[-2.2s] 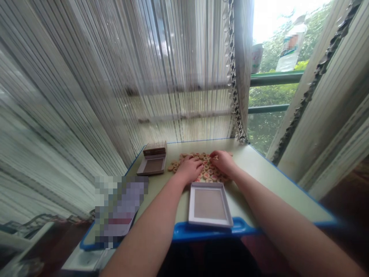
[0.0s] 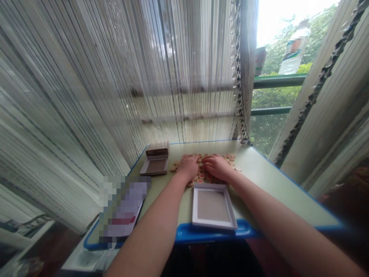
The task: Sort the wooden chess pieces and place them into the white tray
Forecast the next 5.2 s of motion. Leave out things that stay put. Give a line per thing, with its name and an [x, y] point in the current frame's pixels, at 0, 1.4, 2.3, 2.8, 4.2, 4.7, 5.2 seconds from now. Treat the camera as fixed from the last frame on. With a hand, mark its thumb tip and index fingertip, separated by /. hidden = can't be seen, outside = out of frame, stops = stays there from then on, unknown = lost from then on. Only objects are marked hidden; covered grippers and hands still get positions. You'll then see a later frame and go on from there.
left hand: [196, 162]/[201, 157] [198, 166]/[201, 164] [196, 163]/[200, 160] [197, 165]/[200, 163] [198, 163]/[199, 161] [198, 163]/[199, 162] [199, 164]/[203, 164]
right hand: [204, 165]/[201, 164] [204, 167]/[203, 161] [206, 163]/[207, 160] stops

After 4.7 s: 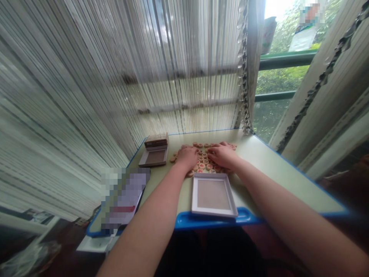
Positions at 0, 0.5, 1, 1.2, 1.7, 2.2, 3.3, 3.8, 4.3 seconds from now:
left hand: [197, 153]/[198, 153] [198, 154]/[203, 154] [198, 154]/[203, 153] [189, 152]/[196, 147] [189, 164]/[189, 161] [190, 169]/[191, 167] [188, 162]/[191, 162] [185, 163]/[186, 162] [185, 160]/[188, 159]
right hand: [208, 154]/[208, 152] [208, 154]/[207, 152] [208, 154]/[208, 152] [209, 153]/[208, 151] [195, 167]/[197, 172] [199, 164]/[200, 164] stops

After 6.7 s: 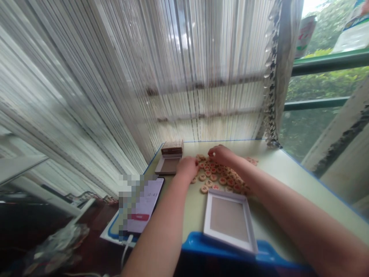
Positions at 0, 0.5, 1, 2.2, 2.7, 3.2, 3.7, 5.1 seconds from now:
left hand: [201, 166]/[198, 167] [202, 166]/[198, 169] [199, 167]/[199, 168] [198, 163]/[198, 163] [195, 161]/[194, 156] [196, 161]/[196, 161] [201, 160]/[201, 160] [196, 163]/[195, 164]
right hand: [211, 156]/[208, 155] [212, 159]/[209, 160] [209, 157]/[206, 156] [209, 155]/[210, 160] [211, 156]/[210, 152] [211, 153]/[213, 155] [212, 152]/[213, 155] [202, 159]/[205, 162]

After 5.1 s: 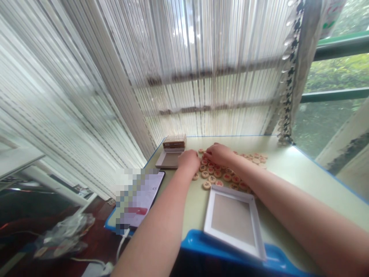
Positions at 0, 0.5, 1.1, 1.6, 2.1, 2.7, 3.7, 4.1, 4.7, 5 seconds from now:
round wooden chess piece: hidden hidden hidden hidden hidden [266, 165] [265, 166] [271, 171] [271, 178] [272, 179]
left hand: [198, 158]/[197, 159] [201, 158]/[197, 160] [200, 159]/[201, 158] [197, 154]/[200, 154] [214, 158]/[218, 160] [235, 193]/[231, 188] [235, 185]/[231, 186] [236, 185]/[231, 185] [245, 169]/[239, 169] [256, 169]/[254, 169]
right hand: [205, 154]/[209, 158] [206, 156]/[205, 157] [217, 136]/[215, 133] [252, 141]/[249, 144] [268, 164]/[262, 163] [265, 164]/[264, 162] [268, 165]/[259, 164] [273, 171]/[268, 169] [277, 174]/[268, 168] [273, 171]/[266, 166]

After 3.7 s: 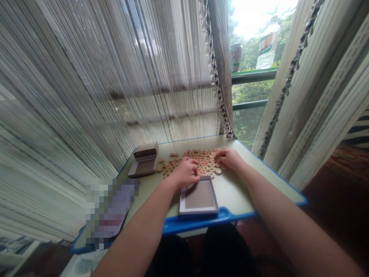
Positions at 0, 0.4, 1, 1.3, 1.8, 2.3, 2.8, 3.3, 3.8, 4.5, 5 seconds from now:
round wooden chess piece: [219, 158] [223, 161] [224, 166] [224, 167] [224, 167] [224, 167] [226, 166] [225, 168] hidden hidden hidden
left hand: [199, 178]/[197, 179] [199, 177]/[197, 178] [203, 163]/[201, 164] [211, 162]/[211, 162] [208, 163]/[207, 164] [208, 163]/[207, 164] [209, 165]/[208, 165] [209, 165]/[207, 166] stops
right hand: [221, 158]/[215, 158] [224, 161]/[222, 160] [227, 162]/[221, 160] [224, 161]/[220, 159] [217, 160]/[219, 160] [223, 160]/[219, 159] [226, 171]/[223, 166] [224, 167]/[224, 169] [220, 174]/[219, 171] [219, 167]/[219, 172] [213, 159]/[211, 157]

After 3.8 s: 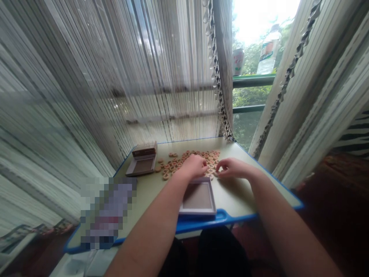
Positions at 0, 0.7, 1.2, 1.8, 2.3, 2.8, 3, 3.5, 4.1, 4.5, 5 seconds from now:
right hand: [219, 176]/[218, 173] [218, 169]/[218, 174] [212, 160]/[210, 159] [207, 161]/[205, 163] [212, 159]/[207, 158] [212, 158]/[208, 155] [211, 160]/[210, 159] [210, 159]/[210, 157] [211, 158]/[213, 164] [213, 155]/[213, 155] [211, 158]/[210, 156]

